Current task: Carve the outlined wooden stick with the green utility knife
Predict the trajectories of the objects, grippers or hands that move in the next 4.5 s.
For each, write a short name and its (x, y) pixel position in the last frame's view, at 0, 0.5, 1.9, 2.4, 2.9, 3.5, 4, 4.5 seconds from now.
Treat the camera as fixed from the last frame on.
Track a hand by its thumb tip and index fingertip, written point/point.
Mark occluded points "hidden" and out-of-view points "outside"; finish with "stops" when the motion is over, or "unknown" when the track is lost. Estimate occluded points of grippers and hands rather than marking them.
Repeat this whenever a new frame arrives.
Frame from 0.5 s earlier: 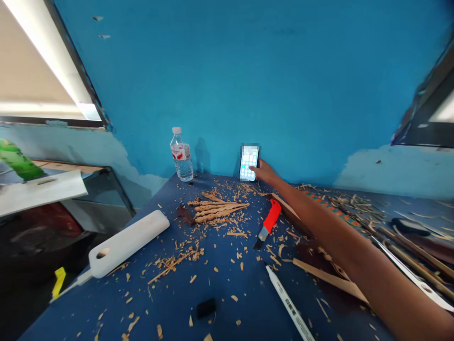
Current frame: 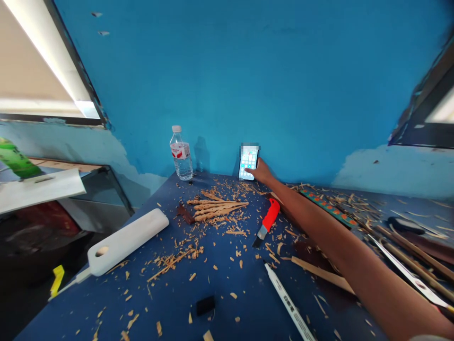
outlined wooden stick: hidden (210, 338) outside outside outside outside outside outside
right hand: (247, 167)/(249, 163) (273, 196)/(271, 190) outside outside outside outside outside outside

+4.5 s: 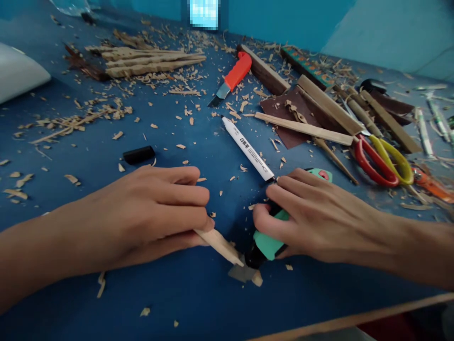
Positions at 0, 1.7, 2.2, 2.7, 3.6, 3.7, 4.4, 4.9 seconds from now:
outlined wooden stick: (211, 237) hidden hidden hidden (199, 234) (200, 226) (204, 232) (208, 225)
green utility knife: (280, 230) hidden hidden (307, 191) (286, 182) (287, 187) (295, 214) (277, 242)
right hand: (257, 239)/(259, 216) outside unknown

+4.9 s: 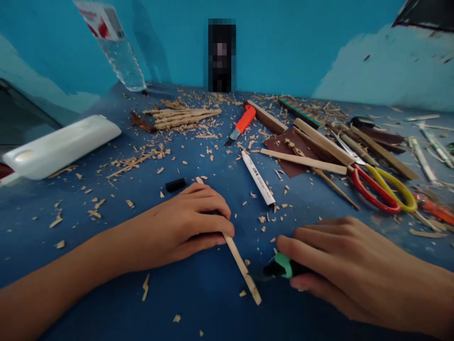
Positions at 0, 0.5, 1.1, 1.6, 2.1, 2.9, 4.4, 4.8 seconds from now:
green utility knife: (292, 267) (285, 255) (286, 256) (285, 258) (279, 247) (314, 247) hidden (313, 235)
left hand: (223, 236)/(232, 242) (226, 239)/(233, 244) (224, 236)/(235, 241) (223, 234)/(233, 239) (223, 236)/(234, 243) (226, 238)/(236, 246) (230, 237)/(232, 252) (229, 237)/(237, 246)
right hand: (288, 282)/(286, 265) (267, 263)/(282, 251) (264, 262)/(284, 255) (262, 253)/(281, 255) (262, 251)/(285, 243) (297, 248)/(297, 250) unknown

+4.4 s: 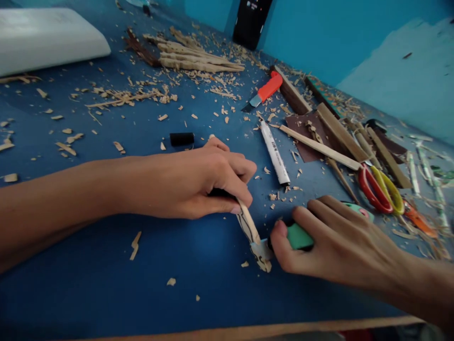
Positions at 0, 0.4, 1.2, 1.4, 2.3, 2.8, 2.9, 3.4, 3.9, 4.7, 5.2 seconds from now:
outlined wooden stick: (245, 212) (244, 217) (236, 206) (243, 204) hidden hidden hidden hidden hidden hidden outside
green utility knife: hidden (315, 226) (391, 266) (389, 269) hidden hidden hidden hidden hidden hidden hidden
left hand: (241, 206)/(240, 222) (239, 206)/(246, 217) (287, 284)/(235, 266) (239, 266)/(228, 282) unknown

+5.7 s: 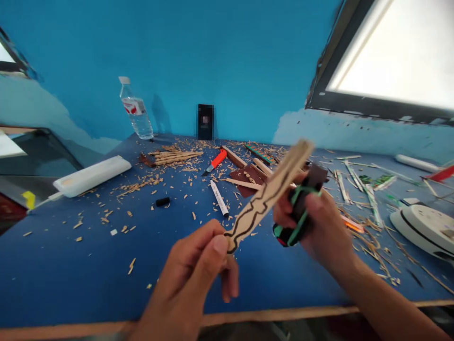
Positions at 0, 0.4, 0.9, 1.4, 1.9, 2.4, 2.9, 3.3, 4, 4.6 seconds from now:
outlined wooden stick: (267, 196) (235, 184) (208, 204) (241, 206) (239, 207) (232, 200) (215, 228) (224, 222) (223, 217) (210, 226)
green utility knife: (299, 210) (303, 229) (297, 218) (262, 220) (258, 221) (246, 206) (254, 201) (255, 210) (255, 213) (261, 206)
left hand: (220, 223)/(223, 263) (186, 181)/(192, 204) (237, 193)/(225, 198) (253, 219)/(249, 229) (263, 230)/(243, 231) (251, 208)/(242, 222) (254, 213)/(230, 216) (237, 219)/(230, 225) (238, 220)/(229, 220) (225, 209)/(224, 214)
right hand: (310, 193)/(285, 192) (287, 200)/(281, 189) (267, 217)/(277, 224) (258, 218)/(256, 220) (250, 220)/(255, 221) (242, 203)/(243, 203) (248, 198)/(248, 195) (233, 209)/(238, 216) (232, 212)/(235, 219) (247, 208)/(242, 203)

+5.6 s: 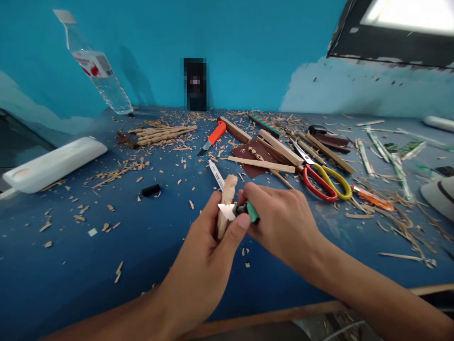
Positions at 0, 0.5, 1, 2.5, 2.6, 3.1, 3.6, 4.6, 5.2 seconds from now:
outlined wooden stick: (224, 218) (219, 239) (225, 224) (203, 239) (208, 235) (217, 224) (221, 212) (220, 211) (215, 219)
green utility knife: (250, 210) (247, 196) (266, 197) (272, 205) (263, 213) (248, 226) (241, 219) (247, 211) (290, 218)
left hand: (254, 221)/(244, 215) (246, 192)/(237, 210) (240, 208)/(230, 209) (224, 219)/(232, 217) (225, 221)/(230, 219) (245, 238)/(251, 215) (240, 220)/(239, 211) (231, 212)/(231, 210) (227, 214)/(227, 215)
right hand: (245, 210)/(246, 208) (251, 186)/(246, 192) (241, 198)/(237, 194) (259, 195)/(264, 202) (255, 204)/(259, 212) (248, 226)/(243, 224) (241, 224)/(240, 215) (248, 211)/(242, 202) (268, 199)/(272, 195)

